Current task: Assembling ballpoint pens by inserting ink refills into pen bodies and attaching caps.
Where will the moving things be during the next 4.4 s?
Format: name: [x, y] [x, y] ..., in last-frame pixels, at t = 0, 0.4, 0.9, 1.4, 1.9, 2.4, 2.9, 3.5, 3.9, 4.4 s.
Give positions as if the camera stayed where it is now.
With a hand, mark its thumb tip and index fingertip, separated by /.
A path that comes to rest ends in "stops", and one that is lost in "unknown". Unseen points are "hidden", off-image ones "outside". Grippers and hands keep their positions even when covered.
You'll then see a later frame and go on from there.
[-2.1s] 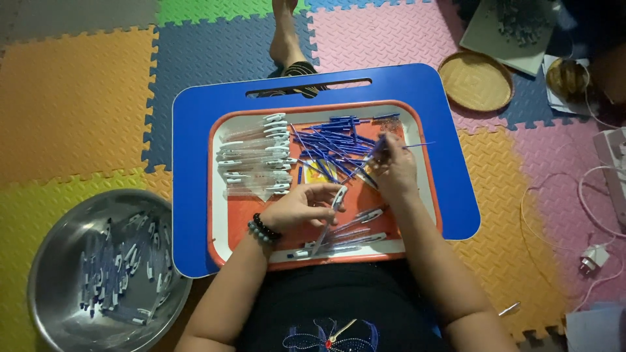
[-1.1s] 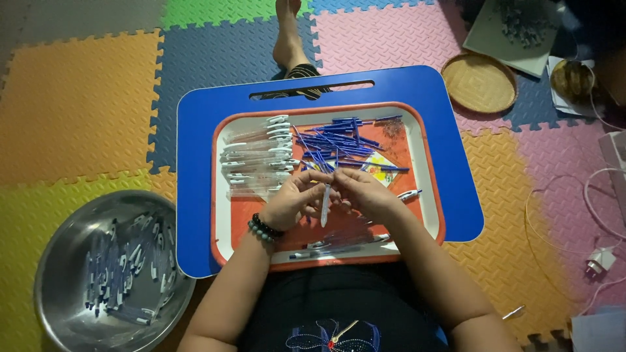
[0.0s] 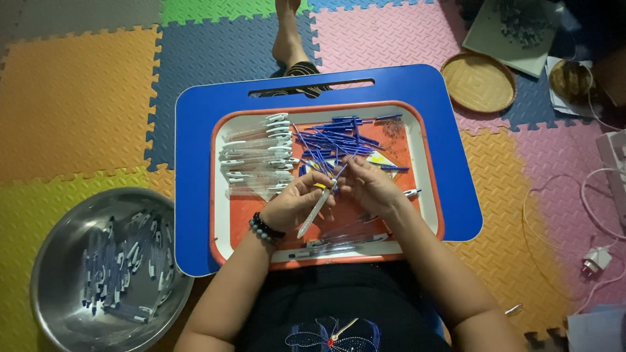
blue ink refill: [344, 168] [345, 166] [424, 124] [427, 127] [432, 130] [436, 121] [352, 147] [351, 146] [357, 148] [355, 151]
clear pen with white clip: [318, 207] [306, 192] [259, 159] hidden hidden hidden hidden hidden hidden hidden
clear pen with white clip: [391, 203] [391, 203] [391, 203] [391, 203] [384, 200] [325, 178] [319, 176] [324, 186] stops
left hand: [320, 189]/[329, 181] [311, 178]/[322, 173] [253, 159]/[250, 154] [312, 188]/[313, 182] [384, 200]/[386, 195] [330, 175]/[334, 159] [321, 174]/[325, 159] [327, 183]/[326, 161] stops
right hand: [350, 158]/[345, 160] [356, 152]/[351, 155] [425, 120]/[425, 122] [430, 120]/[423, 121] [438, 122]/[428, 126] [418, 122]/[424, 117] [333, 159]/[336, 154] [336, 159]/[337, 155] [339, 158]/[341, 154] [334, 163]/[341, 156]

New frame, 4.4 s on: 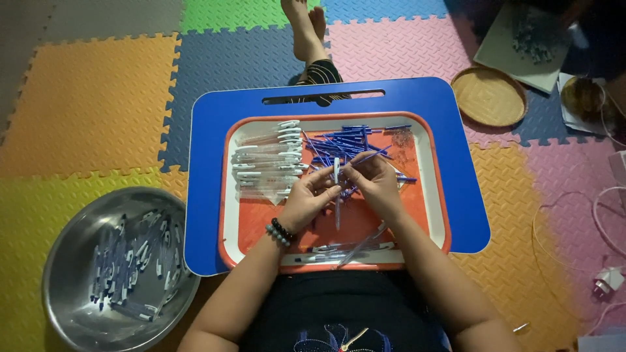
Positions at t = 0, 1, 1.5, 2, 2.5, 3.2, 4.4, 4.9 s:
blue ink refill: [367, 158] [369, 158] [370, 160] [373, 161] [370, 162] [368, 171] [371, 170] [379, 165]
clear pen with white clip: [337, 192] [337, 190] [337, 190] [335, 188] [335, 188] [334, 186] [332, 186] [339, 206]
left hand: [339, 187]/[333, 164] [339, 187]/[335, 163] [337, 186]/[333, 163] [335, 185]/[332, 163] [335, 183]/[333, 163] [336, 187]/[330, 166] [332, 187]/[330, 166] [342, 202]/[346, 180]
right hand: [346, 169]/[353, 163] [348, 167]/[354, 161] [346, 170]/[351, 163] [348, 171]/[353, 164] [344, 172]/[350, 166] [335, 181]/[343, 172] [347, 176]/[346, 168] [352, 165]/[351, 168]

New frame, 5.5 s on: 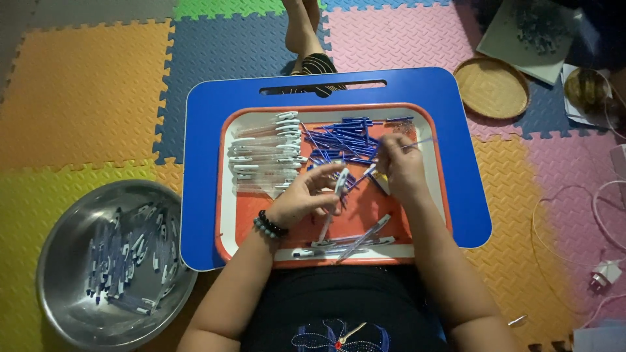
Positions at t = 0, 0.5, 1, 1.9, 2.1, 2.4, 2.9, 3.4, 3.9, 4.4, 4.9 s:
blue ink refill: [409, 146] [340, 146] [356, 157] [435, 124] [432, 128] [445, 127] [442, 133] [367, 160] [368, 166] [359, 171] [378, 160]
clear pen with white clip: [333, 205] [321, 190] [305, 188] [267, 145] [268, 138] hidden hidden hidden hidden hidden hidden
clear pen with white clip: [364, 239] [364, 239] [364, 239] [364, 239] [364, 239] [364, 239] [360, 215] [323, 176] [326, 178] [328, 179] [332, 184]
left hand: [335, 198]/[343, 166] [324, 173]/[334, 168] [314, 171]/[323, 170] [253, 140]/[250, 129] [256, 139]/[248, 126] [315, 177]/[322, 164] [363, 214]/[368, 205] [326, 173]/[325, 153] [330, 177]/[328, 156] [333, 178]/[327, 157] [334, 180]/[329, 158]
right hand: [387, 135]/[384, 138] [351, 156]/[343, 159] [366, 145]/[358, 155] [427, 123]/[427, 123] [426, 127]/[427, 127] [448, 121]/[437, 126] [427, 126]/[436, 124] [339, 163]/[346, 157] [331, 172]/[338, 165] [329, 171]/[337, 167] [352, 165]/[354, 146]

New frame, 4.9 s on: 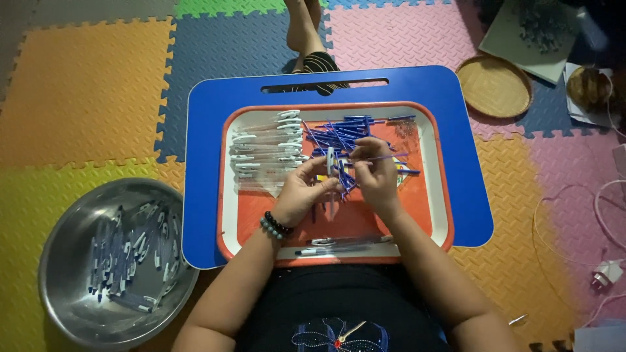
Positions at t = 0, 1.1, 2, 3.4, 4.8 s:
blue ink refill: [379, 158] [430, 148] [351, 148] [348, 157] [425, 121]
clear pen with white clip: [332, 182] [334, 209] [332, 201] [325, 177] [270, 128]
left hand: [335, 179]/[330, 157] [338, 207]/[346, 169] [336, 191]/[339, 161] [325, 172]/[330, 167] [260, 134]/[272, 124]
right hand: [353, 164]/[355, 145] [415, 130]/[412, 134] [348, 161]/[342, 156] [342, 173]/[339, 166] [422, 118]/[418, 115]

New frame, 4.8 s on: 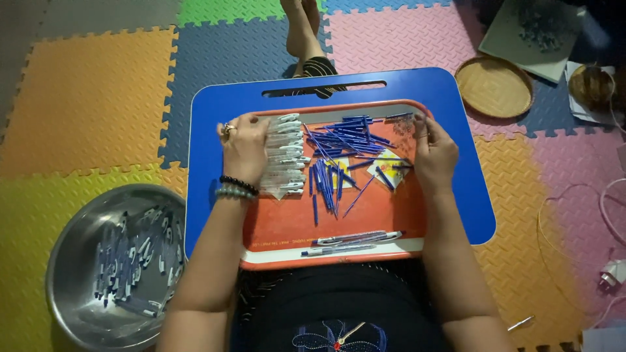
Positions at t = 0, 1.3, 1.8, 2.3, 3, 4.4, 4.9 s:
blue ink refill: [423, 122] [383, 147] [357, 165] [367, 175] [367, 175] [368, 175] [363, 180]
clear pen with white clip: [360, 238] [337, 226] [322, 169] [326, 185] [331, 184] [325, 188] [326, 191]
left hand: [261, 137]/[272, 127] [334, 228]/[334, 221] [323, 156]/[315, 149] [323, 173]/[319, 154] [331, 180]/[331, 157] [325, 184]/[324, 163] [326, 185]/[327, 163]
right hand: [420, 120]/[416, 117] [368, 148]/[360, 157] [339, 176]/[341, 169] [338, 175]/[342, 168] [336, 179]/[342, 170] [336, 173]/[348, 171] [334, 178]/[345, 176]

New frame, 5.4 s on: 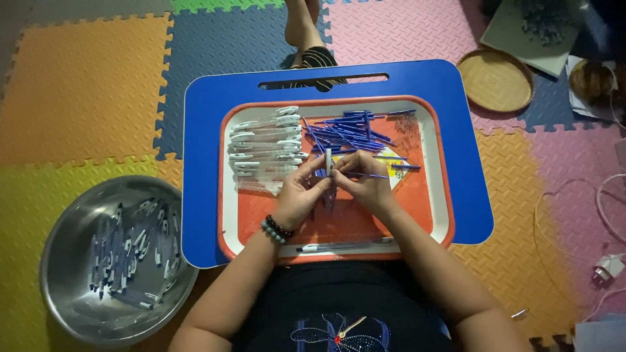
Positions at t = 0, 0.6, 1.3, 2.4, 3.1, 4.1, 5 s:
blue ink refill: [363, 175] [379, 157] [417, 144] [406, 148] [434, 120] [378, 124] [365, 137]
clear pen with white clip: [329, 181] [335, 195] [333, 205] [320, 197] [259, 134] hidden hidden
clear pen with white clip: [334, 247] [334, 247] [334, 247] [334, 247] [334, 247] [336, 238] [320, 165]
left hand: [330, 180]/[325, 155] [339, 191]/[339, 165] [337, 199]/[342, 164] [327, 179]/[333, 168] [237, 137]/[232, 138] [322, 244]/[321, 236] [312, 154]/[311, 146]
right hand: [331, 171]/[342, 169] [347, 154]/[345, 153] [385, 131]/[386, 139] [377, 136]/[377, 143] [434, 114]/[424, 120] [368, 130]/[364, 143] [349, 146]/[348, 143]

